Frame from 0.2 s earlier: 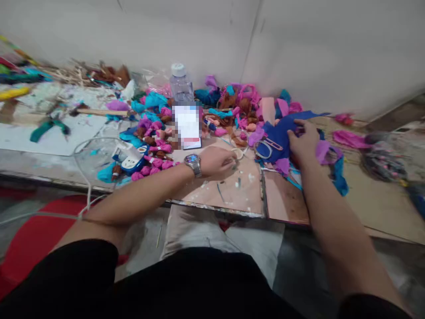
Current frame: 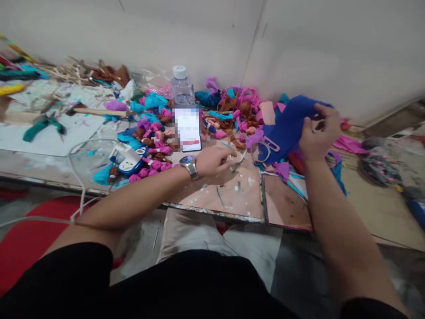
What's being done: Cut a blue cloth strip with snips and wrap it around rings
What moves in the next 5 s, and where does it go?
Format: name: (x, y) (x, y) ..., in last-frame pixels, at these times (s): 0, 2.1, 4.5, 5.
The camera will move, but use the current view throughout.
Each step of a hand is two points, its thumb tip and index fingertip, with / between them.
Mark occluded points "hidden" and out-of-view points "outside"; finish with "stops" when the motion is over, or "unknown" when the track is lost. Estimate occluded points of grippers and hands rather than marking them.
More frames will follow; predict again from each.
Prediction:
wide blue cloth strip: (291, 124) (230, 163) (232, 179) (232, 179)
left hand: (235, 163)/(236, 157) (233, 151)/(233, 129) (229, 157)/(230, 139) (229, 158)/(231, 140)

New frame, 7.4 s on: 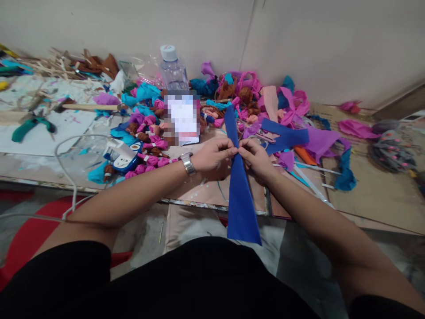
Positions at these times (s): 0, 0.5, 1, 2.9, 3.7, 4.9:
wide blue cloth strip: (239, 175) (239, 176) (242, 176) (209, 91) (237, 143) (236, 131)
pink-handled thread snips: (268, 136) (268, 136) (268, 136) hidden (270, 134) (258, 152)
left hand: (243, 150)/(231, 157) (241, 148)/(231, 159) (241, 149)/(237, 160) (228, 115)/(225, 125) (227, 138)/(221, 125) (231, 149)/(229, 128)
right hand: (238, 148)/(239, 149) (237, 155)/(239, 141) (238, 161)/(231, 138) (275, 133)/(276, 134) (264, 137)/(268, 135) (251, 153)/(256, 147)

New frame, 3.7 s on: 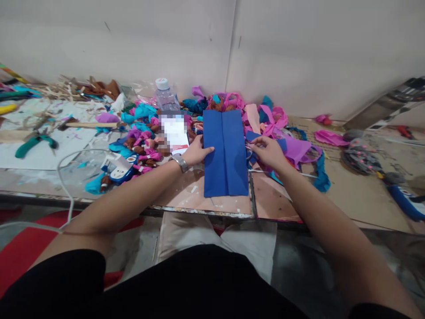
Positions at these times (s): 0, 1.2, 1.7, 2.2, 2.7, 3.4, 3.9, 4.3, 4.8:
wide blue cloth strip: (225, 152) (223, 142) (227, 143) (222, 136) (223, 130) (222, 134) (225, 135) (227, 133) (228, 133)
pink-handled thread snips: (253, 144) (241, 160) (253, 147) (239, 157) (234, 189) (226, 189) (220, 194) (222, 190) (224, 190)
left hand: (216, 148)/(211, 137) (219, 158)/(216, 140) (220, 190)/(233, 175) (221, 173)/(223, 158) (216, 155)/(224, 150) (219, 173)/(229, 162) (218, 147)/(221, 155) (202, 145)/(204, 133) (222, 159)/(226, 180)
right hand: (247, 147)/(251, 145) (235, 161)/(239, 156) (244, 150)/(253, 152) (236, 153)/(236, 158) (235, 189)/(225, 183) (222, 180)/(219, 185) (221, 187)/(215, 189) (224, 182)/(217, 184) (225, 180)/(218, 186)

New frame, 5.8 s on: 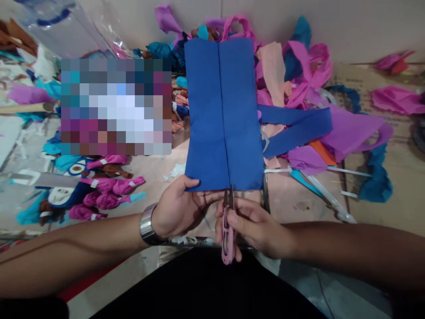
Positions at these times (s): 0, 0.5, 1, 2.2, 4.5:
pink-handled thread snips: (228, 227) (232, 217) (234, 214) (233, 213) hidden
left hand: (201, 179)/(220, 178) (201, 183)/(217, 177) (204, 184)/(218, 181) (204, 185)/(220, 182) (125, 221)/(226, 180)
right hand: (226, 213)/(219, 216) (228, 202)/(222, 210) (228, 198)/(222, 207) (226, 197)/(223, 210) unknown

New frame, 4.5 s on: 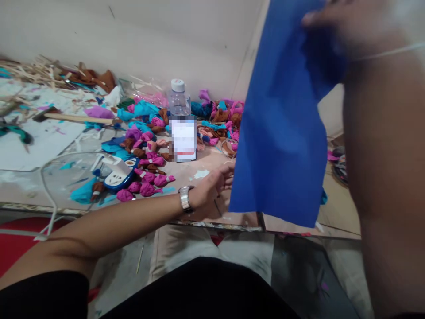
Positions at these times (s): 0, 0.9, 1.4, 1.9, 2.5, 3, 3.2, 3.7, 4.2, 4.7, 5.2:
pink-handled thread snips: hidden (259, 145) (260, 141) (263, 142) (238, 208) (241, 204) (242, 205) (242, 202) stops
left hand: (220, 166)/(245, 167) (229, 173)/(231, 165) (231, 175)/(230, 163) (232, 176)/(227, 159) (231, 175)/(231, 164) (232, 174)/(231, 163) (232, 172)/(231, 162) (232, 174)/(231, 164) (232, 172)/(231, 163) (233, 174)/(232, 165) (234, 176)/(233, 166)

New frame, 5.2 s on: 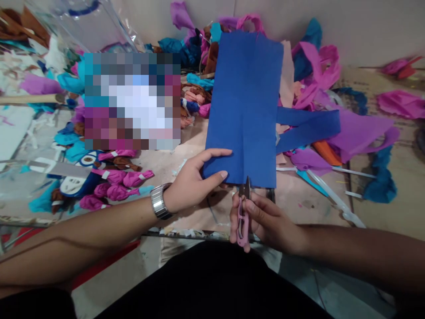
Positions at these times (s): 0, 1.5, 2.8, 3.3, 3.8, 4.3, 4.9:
pink-handled thread snips: (244, 214) (245, 212) (248, 208) (249, 207) (244, 211) (244, 202) (246, 204)
right hand: (244, 202)/(234, 207) (242, 199)/(237, 209) (245, 194)/(239, 202) (244, 192)/(240, 203) (245, 197)/(228, 205) stops

